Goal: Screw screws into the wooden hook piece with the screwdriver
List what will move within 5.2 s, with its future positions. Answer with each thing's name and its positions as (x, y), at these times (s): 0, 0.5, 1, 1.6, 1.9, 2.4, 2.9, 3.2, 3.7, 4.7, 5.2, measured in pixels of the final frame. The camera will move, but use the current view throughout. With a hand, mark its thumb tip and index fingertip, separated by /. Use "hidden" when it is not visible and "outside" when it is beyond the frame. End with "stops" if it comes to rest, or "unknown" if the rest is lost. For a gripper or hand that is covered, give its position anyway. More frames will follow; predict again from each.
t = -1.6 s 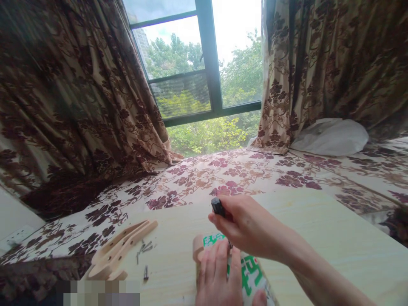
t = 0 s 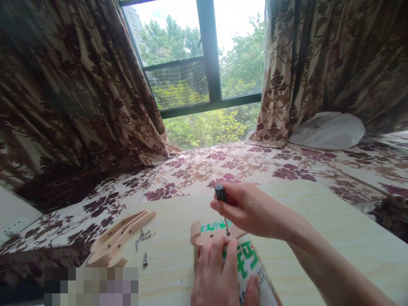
black-handled screwdriver: (224, 207) (224, 206) (224, 207) (224, 206) (223, 205) (222, 206) (223, 205) (228, 210) (225, 212) (225, 215) (225, 210)
left hand: (247, 271)/(235, 240) (246, 272)/(235, 239) (238, 269)/(230, 232) (250, 268)/(231, 233) (250, 266)/(233, 232) (244, 269)/(233, 231) (250, 269)/(234, 233) (253, 275)/(234, 236) (246, 281)/(235, 237) (253, 280)/(235, 239) (254, 279)/(233, 239)
right hand: (214, 205)/(230, 211) (215, 204)/(230, 209) (216, 209)/(227, 212) (216, 204)/(227, 208) (214, 203)/(226, 207) (214, 204)/(228, 209) (216, 200)/(227, 207) (222, 206)/(234, 210) (216, 208)/(234, 214) (218, 218)/(225, 224) (215, 212)/(225, 218)

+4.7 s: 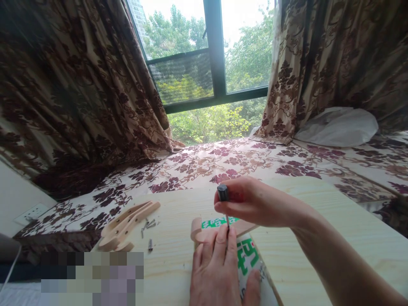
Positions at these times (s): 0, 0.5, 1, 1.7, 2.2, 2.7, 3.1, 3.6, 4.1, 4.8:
black-handled screwdriver: (225, 206) (226, 201) (225, 209) (229, 219) (235, 217) (230, 218) (230, 219) (229, 220) (227, 222) (227, 214)
left hand: (250, 267)/(234, 229) (251, 266)/(232, 229) (254, 273)/(237, 231) (266, 285)/(241, 240) (260, 276)/(239, 235) (257, 278)/(234, 236) (256, 275)/(233, 236) (254, 274)/(234, 235) (257, 276)/(233, 236) (254, 282)/(232, 238)
right hand: (218, 208)/(225, 214) (216, 202)/(225, 209) (217, 208)/(225, 213) (218, 221)/(227, 217) (224, 212)/(231, 213) (221, 215)/(230, 221) (222, 218)/(227, 223) (221, 220)/(226, 223) (220, 222)/(226, 229) (219, 214)/(226, 221)

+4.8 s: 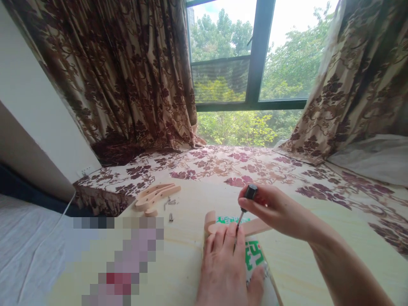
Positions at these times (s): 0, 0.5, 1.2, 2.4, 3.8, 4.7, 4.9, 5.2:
right hand: (239, 201)/(244, 210) (238, 203)/(242, 211) (237, 199)/(242, 206) (238, 201)/(239, 203) (235, 190)/(249, 198) (242, 196)/(243, 203) (241, 188)/(255, 200) (240, 198)/(240, 202)

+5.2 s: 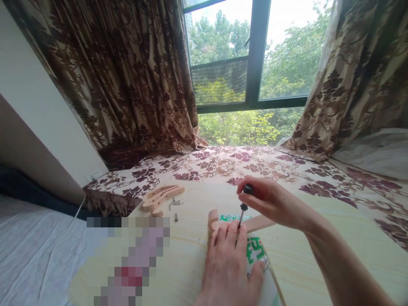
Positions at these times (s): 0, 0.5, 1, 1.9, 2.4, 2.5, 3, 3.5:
left hand: (263, 258)/(245, 226) (259, 259)/(245, 225) (257, 259)/(245, 225) (262, 257)/(245, 225) (261, 257)/(244, 225) (261, 257)/(245, 225) (258, 258)/(245, 225) (254, 260)/(248, 226)
right hand: (238, 195)/(239, 199) (238, 196)/(241, 202) (235, 194)/(241, 200) (236, 187)/(247, 195) stops

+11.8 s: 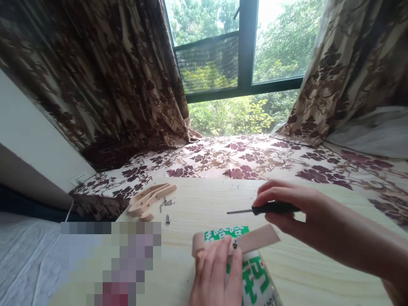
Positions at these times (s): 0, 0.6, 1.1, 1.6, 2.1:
black-handled screwdriver: (263, 209) (238, 219) (235, 218) (236, 216) (238, 212)
left hand: (244, 280)/(241, 250) (258, 296)/(240, 247) (229, 259)/(240, 247) (229, 253)/(240, 246) (225, 257)/(240, 249)
right hand: (264, 212)/(258, 214) (236, 209)/(223, 190) (232, 212)/(219, 196) (234, 210)/(222, 195) (229, 201)/(233, 202)

